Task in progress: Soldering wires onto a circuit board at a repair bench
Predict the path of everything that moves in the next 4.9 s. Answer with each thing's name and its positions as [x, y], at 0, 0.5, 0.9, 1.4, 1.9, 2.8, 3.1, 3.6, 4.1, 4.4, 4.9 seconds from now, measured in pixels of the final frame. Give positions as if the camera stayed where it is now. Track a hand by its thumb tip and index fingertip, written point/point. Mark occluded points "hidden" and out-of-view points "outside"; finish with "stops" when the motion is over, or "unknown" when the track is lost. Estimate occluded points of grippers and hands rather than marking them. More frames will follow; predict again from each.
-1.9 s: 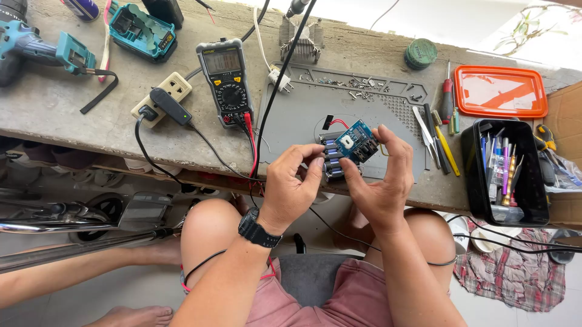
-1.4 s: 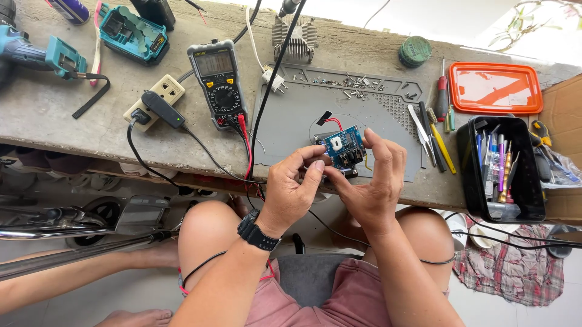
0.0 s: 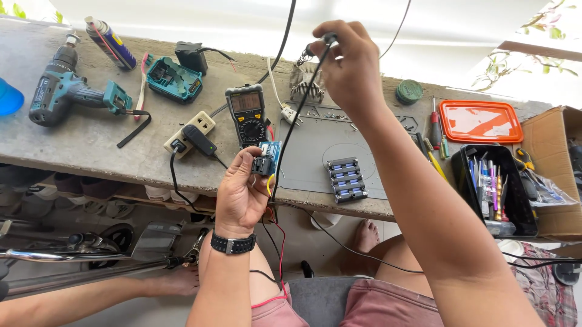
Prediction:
blue circuit board with wires: [266, 159] [277, 164] [305, 179] [304, 181] [306, 177] [311, 176] [313, 172] [312, 167] [318, 183] [312, 193] [313, 197]
black battery pack with blue cells: [346, 179] [346, 179] [346, 179] [346, 179] [352, 164] stops
soldering iron: [320, 45] [452, 155] [410, 191] [391, 181] [381, 160] [395, 201] [395, 200] [408, 193] [399, 196] [394, 203] [390, 203]
left hand: [248, 156]/[258, 153] [268, 167]/[282, 164] [295, 168]/[311, 170] [294, 167]/[308, 173] [299, 170]/[310, 172] [306, 165]/[303, 161] [308, 165]/[302, 165] [309, 169]/[299, 136] [316, 187]/[329, 163] [303, 195]/[329, 178] [302, 198]/[330, 185]
right hand: [315, 48]/[314, 38] [467, 170]/[472, 158] [426, 191]/[419, 187] [378, 207]/[375, 194] [352, 179]/[367, 165] [408, 204]/[399, 197] [406, 203]/[398, 196] [421, 196]/[410, 188] [411, 200]/[403, 191] [405, 205]/[397, 198] [401, 204]/[394, 198]

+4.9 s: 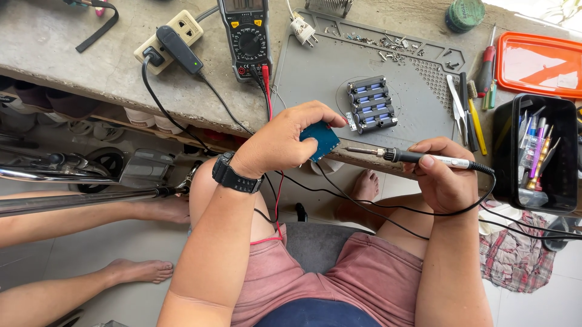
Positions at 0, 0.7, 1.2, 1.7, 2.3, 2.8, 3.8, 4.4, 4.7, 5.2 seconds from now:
blue circuit board with wires: [319, 141] [331, 116] [309, 108] [318, 132] [321, 125] [320, 126] [320, 128] [321, 127] [320, 129] [315, 128]
soldering iron: [411, 157] [416, 152] [419, 105] [408, 144] [407, 139] [407, 140] [404, 142] [406, 143] [403, 144] [412, 138]
left hand: [306, 140]/[342, 128] [325, 116]/[355, 97] [308, 104]/[322, 86] [329, 118]/[340, 123] [332, 114]/[349, 113] [334, 119]/[349, 120] [333, 118]/[345, 121] [336, 119]/[348, 120] [334, 120]/[345, 123] [321, 115]/[339, 117]
right hand: [424, 160]/[416, 152] [428, 154]/[419, 146] [439, 115]/[427, 105] [421, 142]/[419, 136] [422, 137]/[417, 131] [421, 137]/[416, 132] [417, 139]/[414, 133] [418, 140]/[416, 134] [414, 142]/[412, 136] [421, 142]/[425, 134]

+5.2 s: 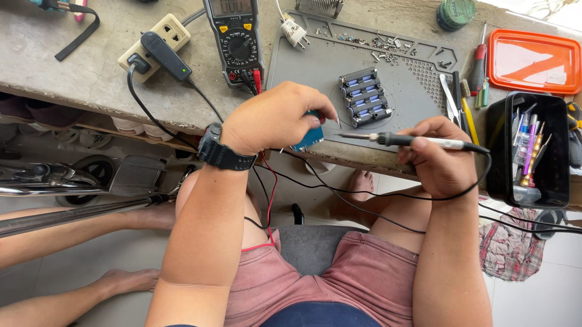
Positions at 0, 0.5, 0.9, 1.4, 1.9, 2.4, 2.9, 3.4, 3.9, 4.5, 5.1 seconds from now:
blue circuit board with wires: [308, 133] [303, 113] [307, 106] [294, 85] [306, 86] [309, 100] [315, 101] [314, 103] [310, 104] [308, 90] [312, 91]
soldering iron: [406, 140] [408, 144] [406, 143] [415, 137] [416, 137] [405, 142] [392, 148] [389, 147] [384, 147] [403, 149] [412, 146]
left hand: [313, 120]/[332, 121] [307, 107]/[328, 94] [302, 107]/[332, 86] [316, 81]/[312, 77] [303, 89]/[307, 90] [307, 86]/[305, 109] [315, 90]/[313, 111] [314, 91]/[312, 112] [312, 90]/[309, 113] [307, 83]/[310, 101] [320, 94]/[312, 88]
right hand: [415, 144]/[418, 135] [420, 146]/[420, 138] [417, 147]/[418, 138] [428, 139]/[426, 130] [420, 146]/[424, 132] [407, 152]/[411, 137] [391, 159]/[399, 144] [384, 158]/[393, 143] [378, 157]/[386, 142] [402, 158]/[407, 145] [410, 153]/[416, 141]

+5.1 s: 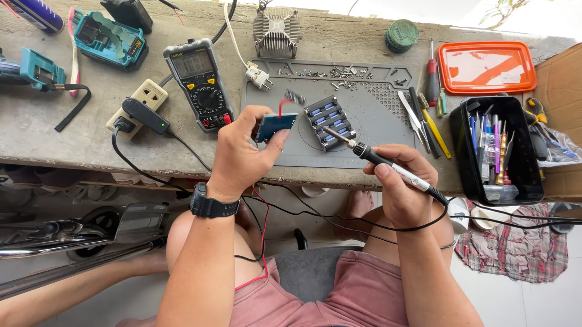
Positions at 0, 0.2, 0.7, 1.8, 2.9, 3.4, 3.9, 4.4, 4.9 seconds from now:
soldering iron: [379, 161] [381, 159] [380, 157] [402, 150] [410, 156] [358, 175] [356, 173] [356, 172] [358, 177]
left hand: [284, 128]/[274, 124] [283, 127]/[278, 122] [292, 128]/[292, 127] [287, 131]/[285, 121] [284, 130]/[286, 110] [272, 118]/[269, 106] [278, 122]/[277, 109] [278, 124]/[278, 111] [269, 120]/[267, 108]
right hand: [379, 168]/[383, 156] [381, 166]/[386, 154] [381, 164]/[385, 152] [404, 156]/[409, 145] [411, 159]/[418, 151] [360, 179]/[366, 169] [359, 177]/[365, 168] [359, 176]/[364, 167] [359, 182]/[366, 174]

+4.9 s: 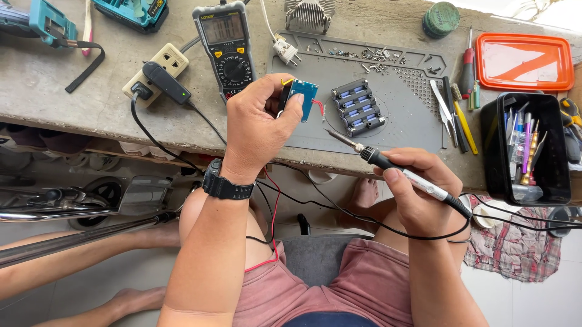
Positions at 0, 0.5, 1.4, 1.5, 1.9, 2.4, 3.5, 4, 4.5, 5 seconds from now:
blue circuit board with wires: [300, 100] [300, 99] [316, 99] [311, 99] [310, 105] [310, 108] [300, 106] [293, 108] [283, 108] [270, 100]
soldering iron: [385, 164] [434, 159] [398, 156] [401, 154] [397, 149] [395, 150] [383, 146] [376, 145] [366, 141] [374, 131]
left hand: [298, 97]/[298, 84] [294, 94]/[294, 82] [311, 104]/[312, 87] [308, 108]/[307, 94] [315, 110]/[309, 105] [317, 109]/[313, 104] [306, 106]/[302, 101] [299, 106]/[294, 102] [291, 107]/[287, 103] [274, 102]/[269, 98]
right hand: [386, 169]/[393, 161] [435, 165]/[444, 159] [408, 160]/[408, 153] [410, 158]/[411, 151] [404, 156]/[407, 146] [400, 157]/[405, 148] [387, 153]/[394, 143] [380, 153]/[387, 142] [369, 149]/[375, 138] [372, 140]/[381, 126]

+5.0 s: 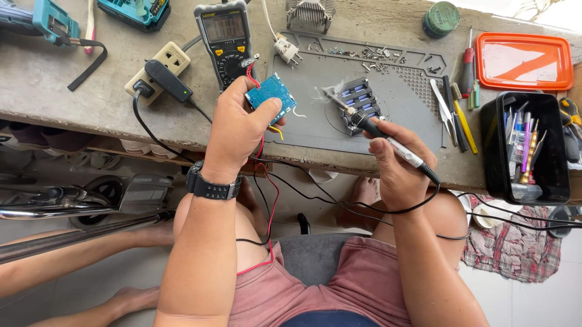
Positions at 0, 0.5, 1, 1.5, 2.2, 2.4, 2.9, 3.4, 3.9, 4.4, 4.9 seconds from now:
blue circuit board with wires: [271, 98] [291, 101] [314, 118] [324, 127] [327, 135] [327, 134] [347, 120] [360, 111] [381, 127] [390, 125] [393, 125]
soldering iron: [375, 130] [437, 130] [428, 151] [413, 159] [403, 164] [394, 171] [467, 163] [453, 170] [447, 162] stops
left hand: [276, 100]/[271, 97] [301, 108]/[287, 102] [300, 116]/[310, 135] [306, 122]/[320, 143] [319, 125]/[318, 149] [317, 125]/[320, 147] [351, 124]/[353, 117] [360, 116]/[354, 112] [377, 131]/[376, 125] [389, 121]/[392, 118] [392, 120]/[397, 117]
right hand: [372, 139]/[382, 125] [438, 125]/[444, 121] [445, 154]/[441, 146] [427, 164]/[424, 156] [399, 171]/[405, 161] [388, 180]/[390, 172] [489, 166]/[481, 157] [469, 173]/[465, 164] [468, 157]/[455, 155] stops

